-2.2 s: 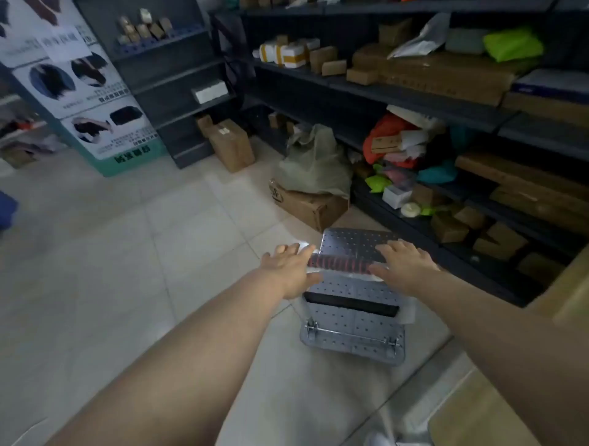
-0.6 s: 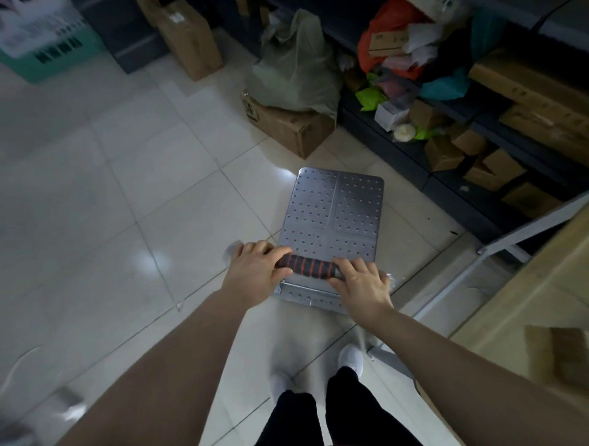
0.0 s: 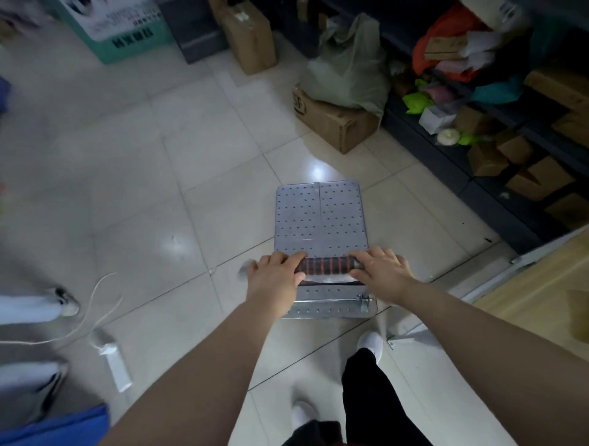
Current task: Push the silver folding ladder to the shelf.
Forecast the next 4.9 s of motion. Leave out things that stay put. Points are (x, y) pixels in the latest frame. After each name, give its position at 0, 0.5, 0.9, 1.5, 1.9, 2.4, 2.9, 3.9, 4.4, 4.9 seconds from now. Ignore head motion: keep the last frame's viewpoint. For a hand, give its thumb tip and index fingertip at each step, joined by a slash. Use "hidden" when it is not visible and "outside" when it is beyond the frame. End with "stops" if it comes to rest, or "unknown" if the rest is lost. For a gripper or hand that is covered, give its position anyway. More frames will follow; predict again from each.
silver folding platform cart: (323, 252) (283, 273) (283, 233) (257, 182) (240, 148) (243, 99) (225, 70) (178, 25) (153, 10) outside
left hand: (299, 268)/(303, 250) (254, 276)/(257, 258) (252, 237)/(253, 223) (238, 180)/(238, 174) (227, 143)/(227, 139) (229, 95)/(226, 95) (219, 62)/(217, 62) (164, 22)/(162, 23) (149, 4)/(148, 6) outside
right hand: (351, 267)/(347, 254) (305, 259)/(301, 248) (301, 219)/(297, 213) (278, 166)/(274, 161) (264, 134)/(262, 131) (258, 87)/(255, 86) (242, 51)/(238, 51) (185, 15)/(183, 17) outside outside

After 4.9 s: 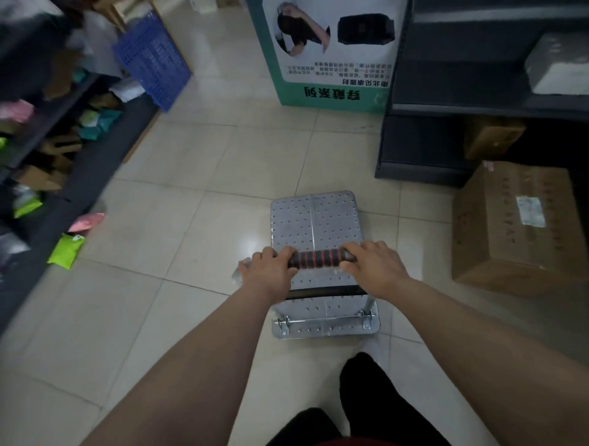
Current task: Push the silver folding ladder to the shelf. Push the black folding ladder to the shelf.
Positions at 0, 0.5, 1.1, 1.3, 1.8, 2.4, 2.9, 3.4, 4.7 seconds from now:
silver folding platform cart: (320, 265) (309, 199) (269, 146) (270, 132) (289, 85) (296, 52) (312, 38) (314, 33) (301, 80)
left hand: (293, 265)/(292, 251) (279, 208)/(281, 197) (258, 145)/(264, 138) (255, 129)/(262, 123) (278, 87)/(281, 83) (290, 59)/(297, 52) (310, 45)/(312, 43) (316, 44)/(316, 46) (331, 139)/(347, 136)
right hand: (342, 260)/(342, 251) (322, 204)/(323, 197) (291, 147)/(296, 145) (286, 131)/(290, 129) (306, 86)/(309, 85) (320, 55)/(323, 55) (337, 44)/(338, 43) (345, 47)/(348, 45) (335, 166)/(359, 166)

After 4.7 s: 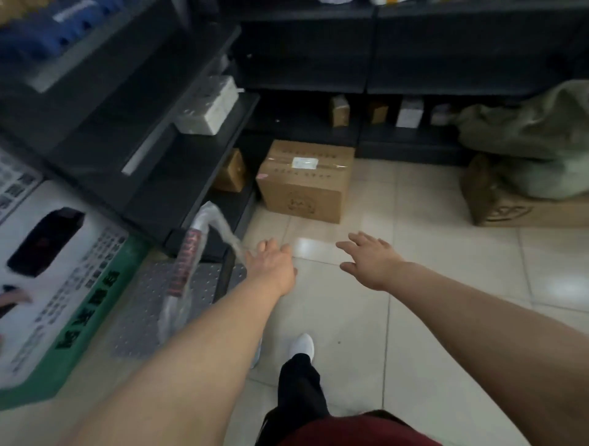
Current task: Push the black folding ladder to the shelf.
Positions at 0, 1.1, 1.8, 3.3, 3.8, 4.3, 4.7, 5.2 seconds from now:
left hand: (292, 266)/(286, 250) outside outside unknown
right hand: (341, 261)/(338, 239) outside outside unknown

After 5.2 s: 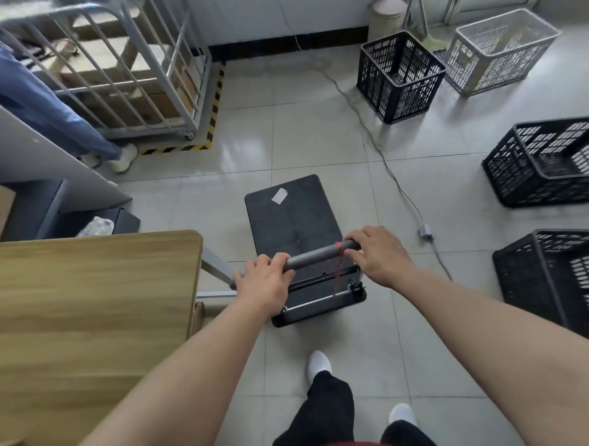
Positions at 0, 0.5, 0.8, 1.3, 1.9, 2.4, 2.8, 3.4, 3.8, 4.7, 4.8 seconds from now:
black folding platform cart: (302, 250) (324, 282) (339, 303) (368, 347) (408, 436) outside outside outside outside outside outside
left hand: (288, 267)/(286, 260) (332, 337)/(327, 327) (365, 395)/(356, 378) outside outside outside outside unknown
right hand: (345, 247)/(345, 239) (398, 318)/(396, 306) (440, 381)/(436, 363) outside outside outside outside unknown

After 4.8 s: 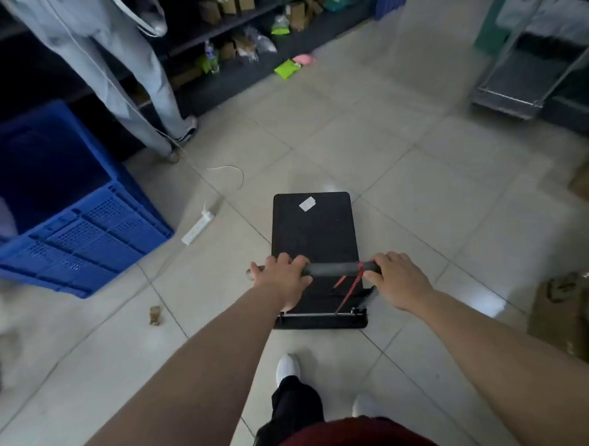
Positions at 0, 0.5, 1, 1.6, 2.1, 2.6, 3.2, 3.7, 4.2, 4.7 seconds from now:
black folding platform cart: (317, 261) (344, 248) (355, 214) (369, 182) (388, 152) (402, 126) (412, 98) (416, 81) (425, 64) (422, 57)
left hand: (307, 274)/(304, 265) (331, 223)/(330, 217) (353, 160)/(351, 158) (387, 103)/(386, 104) (405, 58)/(403, 60) (431, 24)/(428, 28) outside outside outside outside
right hand: (366, 269)/(371, 264) (386, 237)/(393, 234) (404, 167)/(408, 167) (432, 108)/(432, 108) (444, 63)/(446, 67) (466, 29)/(466, 32) outside outside outside outside

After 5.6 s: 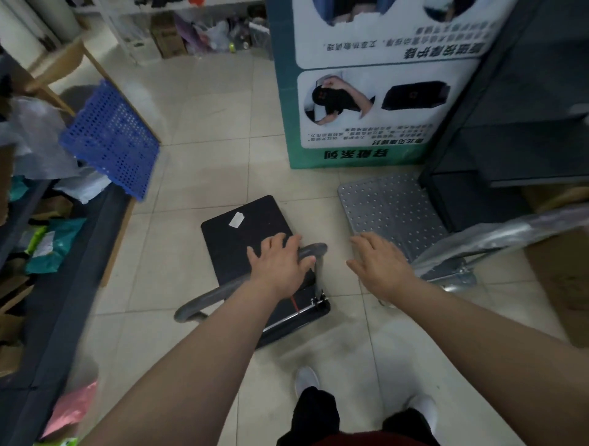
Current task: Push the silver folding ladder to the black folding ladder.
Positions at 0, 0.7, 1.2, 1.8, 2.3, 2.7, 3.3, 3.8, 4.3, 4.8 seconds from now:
silver folding platform cart: (407, 230) (407, 230) (415, 236) (414, 246) (411, 251) (403, 221) (403, 199) (411, 202) stops
left hand: (311, 254)/(298, 235) (550, 256)/(520, 233) (531, 234)/(518, 223) (521, 249)/(502, 231) (484, 214)/(477, 209) (459, 179)/(451, 174) (464, 167)/(454, 165) (465, 163)/(460, 147) (419, 229)/(397, 212) (276, 311)/(249, 293)
right hand: (348, 257)/(352, 236) outside outside (565, 240)/(552, 234) (532, 212)/(523, 210) (505, 177)/(497, 174) (506, 166)/(500, 163) (509, 166)/(504, 145) (476, 221)/(458, 199) (345, 265)/(331, 239)

